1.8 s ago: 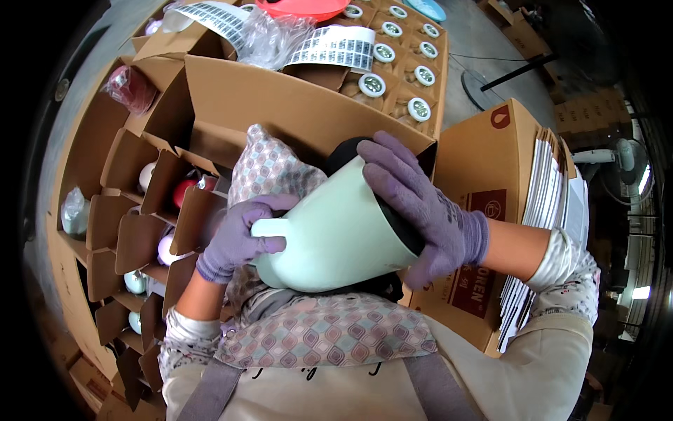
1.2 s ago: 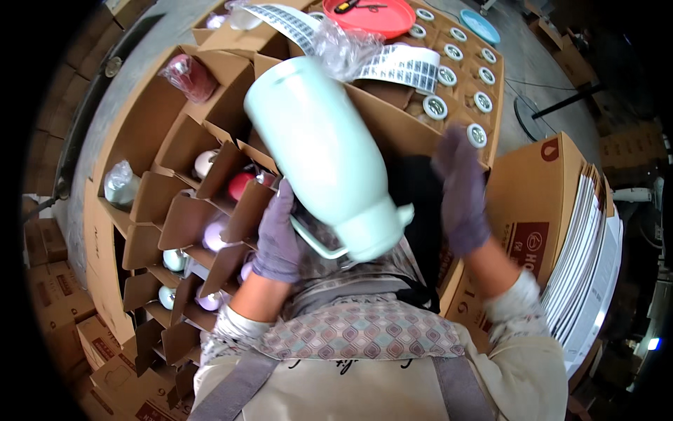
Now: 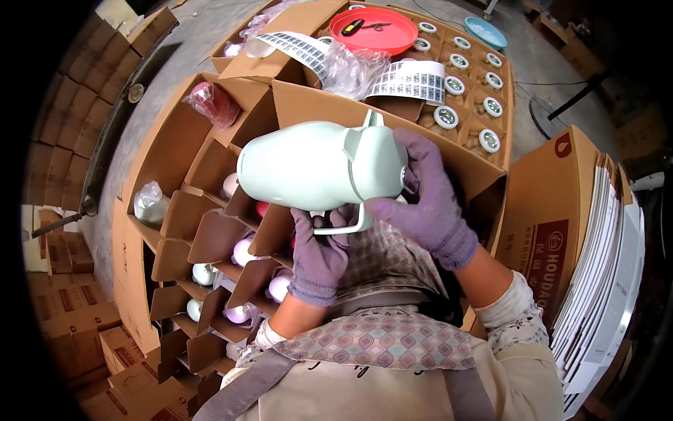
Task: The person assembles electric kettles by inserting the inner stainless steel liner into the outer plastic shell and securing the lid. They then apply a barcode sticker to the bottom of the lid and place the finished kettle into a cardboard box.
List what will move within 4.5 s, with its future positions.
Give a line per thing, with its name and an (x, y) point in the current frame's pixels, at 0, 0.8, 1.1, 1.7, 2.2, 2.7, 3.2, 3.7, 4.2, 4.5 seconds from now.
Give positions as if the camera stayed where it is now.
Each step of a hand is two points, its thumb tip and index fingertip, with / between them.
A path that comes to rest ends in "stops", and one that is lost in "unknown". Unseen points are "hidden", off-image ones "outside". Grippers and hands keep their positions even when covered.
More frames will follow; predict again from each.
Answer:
mint green kettle shell: (310, 166) (308, 159) (315, 156) (329, 154) (310, 156) (293, 150) (303, 151) (373, 187) (382, 241) (358, 249)
mint green kettle lid: (381, 163) (413, 150) (430, 140) (416, 163) (406, 164) (401, 151) (403, 162) hidden hidden hidden
black round kettle base: hidden hidden hidden hidden hidden hidden hidden (419, 135) (433, 214) (405, 231)
shiny silver inner liner: hidden (334, 157) (358, 163) hidden hidden hidden hidden hidden hidden hidden
left hand: (293, 210)/(310, 197) (290, 199)/(319, 182) (295, 193)/(319, 179) (305, 194)/(326, 182) (295, 195)/(319, 183) (281, 194)/(304, 178) (293, 200)/(305, 181) (333, 238)/(322, 220) (336, 262)/(324, 251) (317, 243)/(327, 224)
right hand: (379, 202)/(401, 138) (432, 180)/(445, 132) (413, 178)/(444, 118) (403, 207)/(421, 126) (404, 201)/(393, 153) (414, 169)/(429, 103) (394, 172)/(408, 116) (492, 165)/(475, 139) (405, 222)/(427, 161) (378, 245)/(390, 160)

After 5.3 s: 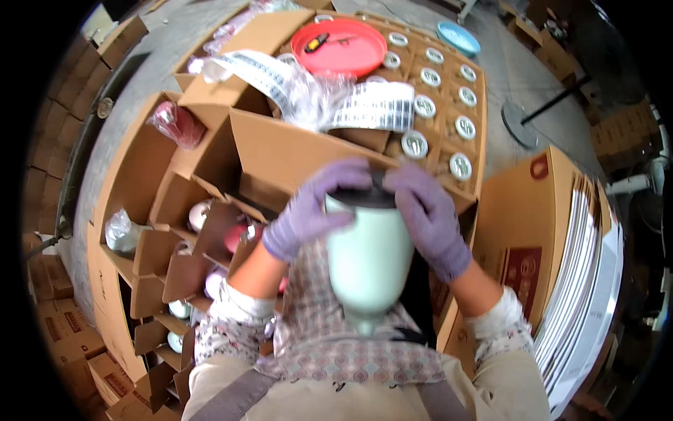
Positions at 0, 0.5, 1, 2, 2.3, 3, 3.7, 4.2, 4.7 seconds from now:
mint green kettle shell: (368, 258) (387, 226) (380, 232) (377, 277) (381, 293) (356, 311) (362, 306) (346, 293) (362, 277)
black round kettle base: (366, 195) (378, 189) (386, 179) (429, 245) (434, 278) (427, 320) (429, 327) (434, 314) (445, 132)
left hand: (354, 218)/(365, 184) (379, 224)/(378, 190) (377, 242)/(356, 180) (342, 264)/(344, 254) (354, 275)/(357, 263) (353, 268)/(357, 264) (342, 271)/(338, 275) (316, 264)/(318, 260) (301, 252)/(300, 253)
right hand: (392, 202)/(393, 186) (415, 208)/(400, 200) (400, 217)/(387, 179) (425, 288)/(414, 221) (404, 301)/(414, 238) (413, 390)/(406, 372) (421, 361)/(416, 297) (432, 354)/(418, 275) (477, 127)/(466, 125)

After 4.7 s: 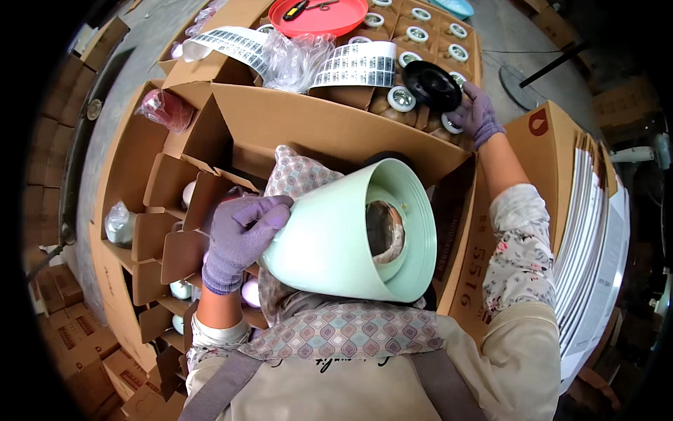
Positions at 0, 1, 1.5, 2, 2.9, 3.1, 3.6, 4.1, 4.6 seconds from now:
mint green kettle shell: (347, 234) (236, 22) (150, 110) (167, 113) (466, 102) (475, 139) (358, 252) (353, 267) (353, 279)
shiny silver inner liner: (383, 230) (372, 120) (403, 133) (353, 154) hidden hidden (355, 260) (354, 274) (365, 283)
left hand: (280, 211)/(281, 213) (137, 26)/outside unknown
right hand: (465, 78)/(453, 78) (441, 148)/(407, 126) (440, 175)/(422, 144) (462, 190)/(420, 161) (458, 172)/(466, 111) (505, 159)/(536, 84) (388, 279)/(331, 245) (347, 272)/(305, 255) (399, 293)/(342, 248)

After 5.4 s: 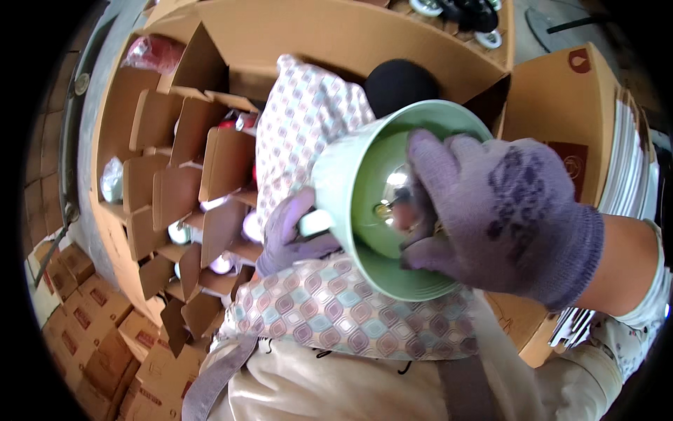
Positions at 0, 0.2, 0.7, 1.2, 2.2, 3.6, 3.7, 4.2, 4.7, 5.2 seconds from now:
mint green kettle shell: (379, 200) (385, 207) (318, 171) (345, 154) (395, 171) (415, 173) (414, 177) (411, 181) (415, 198) (416, 188)
black round kettle base: (468, 11) (468, 11) outside (353, 91) (449, 145) (457, 147) (457, 150) (455, 162) (470, 207) (470, 184)
shiny silver inner liner: (402, 200) (384, 207) (316, 165) hidden hidden hidden hidden hidden hidden hidden
left hand: (339, 230)/(315, 189) (328, 222)/(304, 187) (306, 215)/(282, 192) (323, 208)/(311, 200) (355, 225)/(334, 210) (361, 225)/(345, 203) (360, 225)/(344, 203) (354, 221)/(349, 195) (344, 209)/(330, 191) (352, 209)/(336, 194)
right hand: (419, 256)/(423, 191) (487, 45)/(485, 45) outside/(494, 5) (453, 236)/(424, 87) (482, 249)/(429, 48) (497, 238)/(450, 55) (497, 241)/(446, 59) (483, 257)/(431, 110) (486, 284)/(431, 212) (485, 267)/(448, 128)

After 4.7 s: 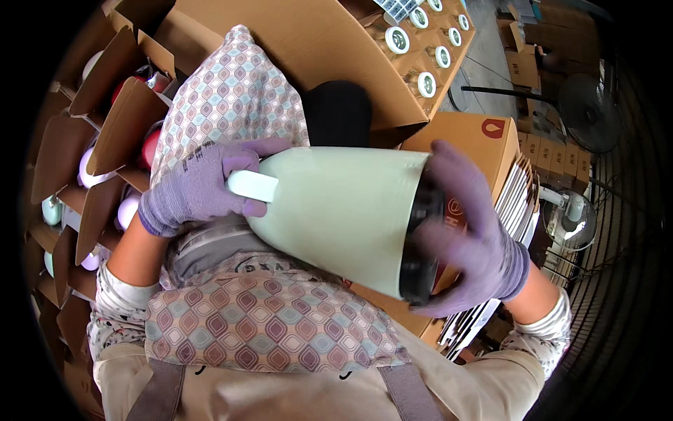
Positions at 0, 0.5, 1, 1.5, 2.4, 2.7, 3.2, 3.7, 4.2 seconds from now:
mint green kettle shell: (336, 214) (337, 204) (325, 210) (338, 207) (316, 205) (327, 189) (356, 176) (351, 168) (325, 99)
black round kettle base: (423, 234) (424, 216) (411, 220) (420, 223) (414, 241) (414, 201) (414, 170) (416, 164) (389, 51)
left hand: (261, 212)/(245, 189) (268, 214)/(247, 193) (261, 203)/(251, 179) (272, 213)/(254, 192) (262, 217)/(263, 188) (264, 208)/(271, 178) (287, 213)/(284, 191) (290, 205)/(277, 186) (259, 154)/(253, 131)
right hand: (413, 294)/(402, 235) (407, 281)/(418, 167) (400, 283)/(379, 219) (433, 244)/(433, 211) (401, 250)/(402, 189) (420, 198)/(420, 152) (407, 129)/(386, 114) (407, 112)/(387, 94) (374, 51)/(358, 9)

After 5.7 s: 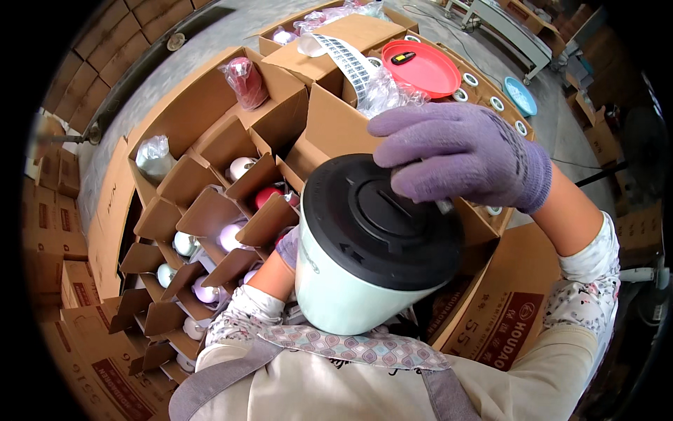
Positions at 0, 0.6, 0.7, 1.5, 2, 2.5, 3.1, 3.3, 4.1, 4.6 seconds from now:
mint green kettle shell: (352, 289) (375, 265) (366, 266) (367, 265) (358, 226) (373, 219) (277, 174) (271, 178) (277, 178) (285, 184)
mint green kettle lid: hidden (308, 317) (308, 313) (310, 308) (329, 294) (347, 286) (373, 198) (366, 197) (439, 194) (359, 204)
black round kettle base: (381, 219) (437, 220) (434, 226) (427, 225) (383, 166) (389, 162) hidden hidden hidden hidden
small metal T-shaped key: (421, 203) (441, 189) (449, 205) (431, 206) (455, 96) (424, 72) stops
left hand: (342, 227)/(357, 220) (328, 281)/(321, 266) (321, 280)/(317, 264) (320, 260)/(334, 241) (310, 227)/(319, 224) (329, 236)/(331, 237) (272, 213)/(279, 197) (278, 222)/(276, 203) (283, 221)/(286, 202) (260, 218)/(289, 202)
right hand: (421, 192)/(410, 179) (434, 203)/(444, 205) (434, 203)/(440, 211) (428, 220)/(424, 206) (441, 84)/(444, 92) (402, 188)/(373, 149) (362, 201)/(367, 178) (354, 219)/(378, 168) (413, 231)/(461, 147) (343, 245)/(365, 159)

